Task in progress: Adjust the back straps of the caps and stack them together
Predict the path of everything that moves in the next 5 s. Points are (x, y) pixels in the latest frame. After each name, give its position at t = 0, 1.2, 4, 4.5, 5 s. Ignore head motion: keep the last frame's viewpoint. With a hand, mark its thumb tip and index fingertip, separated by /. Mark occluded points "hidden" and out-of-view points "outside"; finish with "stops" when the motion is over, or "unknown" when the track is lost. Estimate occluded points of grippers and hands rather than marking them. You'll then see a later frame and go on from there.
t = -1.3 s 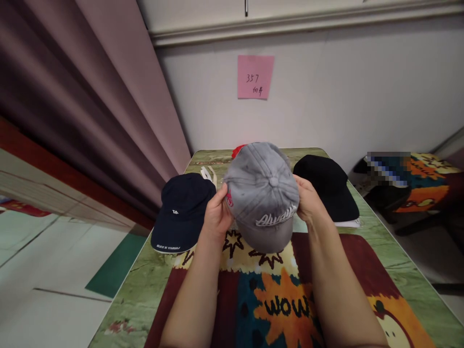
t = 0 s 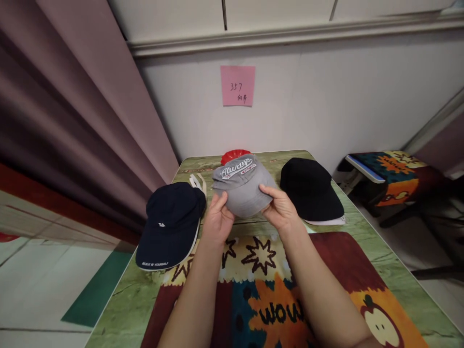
gray cap with 'Always' lettering: (244, 185) (309, 181) (300, 175) stops
left hand: (227, 191)/(226, 186) (242, 197)/(242, 199) unknown
right hand: (259, 185)/(259, 177) (334, 186)/(357, 182) (323, 192)/(322, 186) (310, 180)/(325, 175) (299, 181)/(322, 173)

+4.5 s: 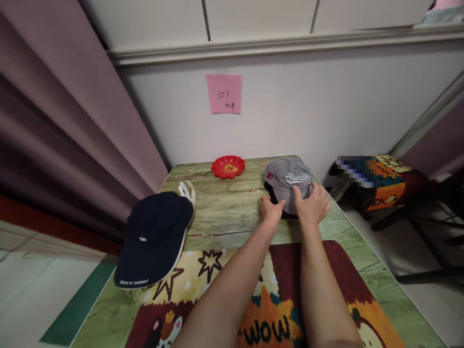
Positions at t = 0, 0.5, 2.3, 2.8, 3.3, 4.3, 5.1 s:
gray cap with 'Always' lettering: (289, 182) (288, 185) (268, 196) stops
navy cap with white lettering: (154, 236) (154, 236) (248, 210) (248, 214) (237, 213) (244, 220) (241, 216)
right hand: (299, 189)/(314, 183) (288, 190)/(311, 182) (272, 184)/(259, 181) (265, 194)/(264, 200) (247, 213)/(247, 206) (232, 203)/(237, 207) (254, 186)/(248, 188)

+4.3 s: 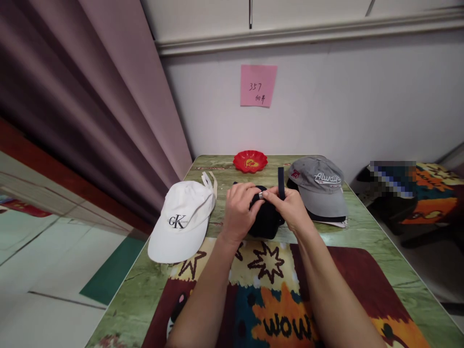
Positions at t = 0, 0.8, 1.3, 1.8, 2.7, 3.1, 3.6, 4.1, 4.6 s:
navy cap with white lettering: (265, 213) (263, 209) (261, 209) (260, 209) (261, 210) (256, 209) stops
left hand: (262, 199)/(261, 195) (253, 194)/(254, 191) (254, 195)/(257, 192) (253, 195)/(256, 192) (256, 199)/(257, 195) (255, 196)/(248, 195) (252, 192)/(249, 193) (256, 195)/(253, 195) (251, 193)/(249, 194)
right hand: (262, 193)/(264, 198) (288, 178)/(277, 181) (268, 190)/(266, 198) (267, 192)/(265, 201) (266, 195)/(265, 199) (259, 196)/(258, 202) (262, 194)/(260, 198) (262, 199)/(261, 204) (268, 199)/(267, 201)

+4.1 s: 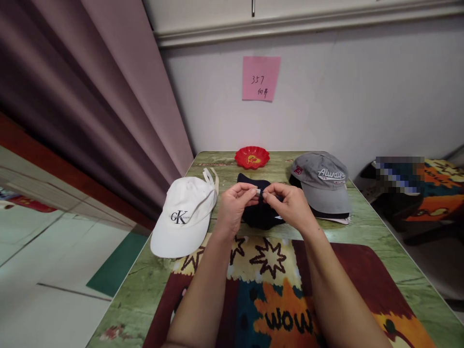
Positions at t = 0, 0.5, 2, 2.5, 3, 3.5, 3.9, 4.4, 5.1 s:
left hand: (259, 190)/(255, 190) (254, 188)/(251, 190) (259, 196)/(256, 195) (252, 194)/(249, 192) (256, 196)/(254, 193) (257, 198)/(257, 191) (259, 199)/(257, 190) (255, 196)/(252, 200) (227, 207)/(240, 197)
right hand: (264, 195)/(263, 200) (270, 194)/(270, 197) (261, 197)/(262, 199) (269, 196)/(266, 195) (263, 196)/(260, 199) (266, 194)/(262, 198) (264, 194)/(262, 199) (270, 189)/(264, 192) (285, 214)/(269, 202)

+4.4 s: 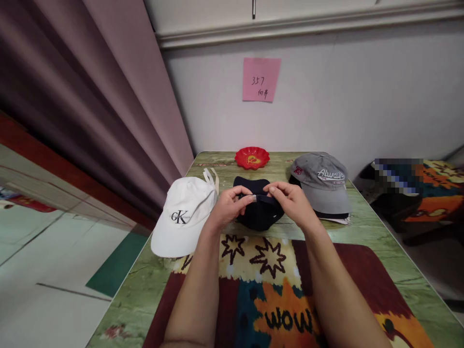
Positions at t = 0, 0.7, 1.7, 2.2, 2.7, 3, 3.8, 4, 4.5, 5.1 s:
navy cap with white lettering: (258, 205) (255, 206) (269, 201) (250, 178) (321, 127) (335, 163) (328, 170) (325, 171) stops
white cap with CK logo: (183, 215) (183, 215) (183, 215) (183, 215) (183, 215) (183, 215) (183, 215) (183, 215) (185, 213) (189, 197)
left hand: (255, 196)/(252, 200) (227, 207)/(240, 197) (228, 178)/(253, 178) (228, 174)/(232, 172) (246, 182)/(246, 183) (246, 181)/(245, 182) (245, 180)/(242, 182) (244, 183)/(242, 184) (191, 189)/(176, 185) (183, 182)/(180, 187)
right hand: (270, 189)/(264, 192) (285, 214)/(269, 202) (294, 177)/(281, 175) (280, 173)/(270, 176) (332, 164)/(333, 159) (352, 185)/(355, 181) (358, 181)/(375, 179) (323, 184)/(356, 178) (321, 176)/(333, 169) (303, 175)/(303, 172)

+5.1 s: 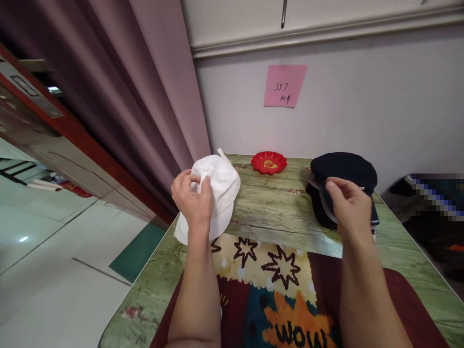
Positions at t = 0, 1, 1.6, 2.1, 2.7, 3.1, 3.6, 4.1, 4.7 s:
white cap with CK logo: (212, 194) (287, 216) (292, 201) (280, 204) (277, 205) (283, 206) (281, 207) (280, 204) (278, 203)
left hand: (206, 180)/(203, 184) (249, 186)/(261, 184) (253, 183)/(251, 178) (254, 197)/(260, 192) (263, 197)/(267, 193) (266, 193)/(265, 194) (276, 205)/(269, 201) (280, 198)/(269, 195) (272, 191)/(270, 192)
right hand: (327, 183)/(327, 180) (315, 185)/(307, 177) (324, 184)/(324, 177) (309, 204)/(299, 200) (287, 221)/(291, 212) (290, 199)/(300, 213) (287, 192)/(286, 201) (284, 190)/(284, 200) (283, 191)/(280, 196)

